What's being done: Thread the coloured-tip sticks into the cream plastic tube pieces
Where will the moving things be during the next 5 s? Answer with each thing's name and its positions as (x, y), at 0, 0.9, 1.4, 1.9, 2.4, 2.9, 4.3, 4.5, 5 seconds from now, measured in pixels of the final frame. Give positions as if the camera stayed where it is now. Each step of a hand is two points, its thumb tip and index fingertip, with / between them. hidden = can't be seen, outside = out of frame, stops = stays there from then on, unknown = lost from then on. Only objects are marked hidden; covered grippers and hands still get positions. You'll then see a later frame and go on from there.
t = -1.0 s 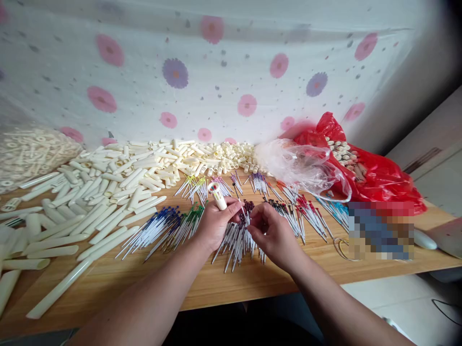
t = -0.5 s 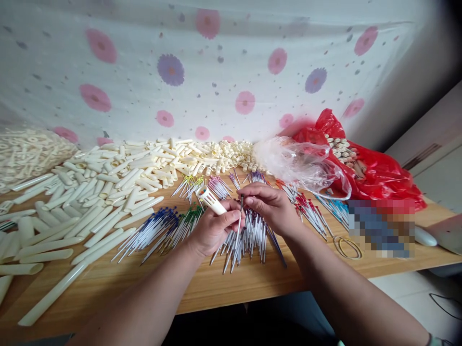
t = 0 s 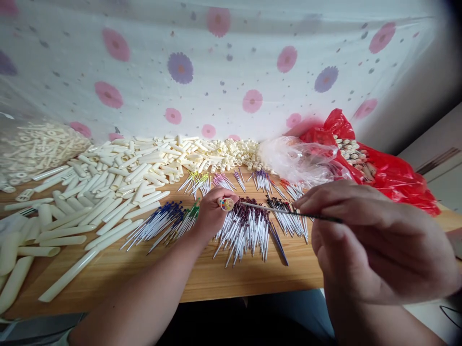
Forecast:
cream slotted plastic tube: (226, 204) (238, 201) (246, 201) (247, 198) (243, 195) (243, 197) (229, 196) (224, 192) (222, 194)
left hand: (237, 197)/(236, 202) (246, 210)/(244, 193) (242, 205)/(244, 196) (241, 202)/(241, 194) (240, 201)/(238, 194) (241, 203)/(239, 196) (245, 207)/(242, 212) (240, 202)/(238, 207) (243, 201)/(242, 208)
right hand: (311, 225)/(319, 223) (258, 206)/(250, 201) (264, 205)/(261, 207) (284, 203)/(278, 196) (307, 233)/(299, 225) (277, 235)/(275, 230) (249, 198)/(245, 199) (247, 191)/(243, 189) (246, 195)/(244, 195)

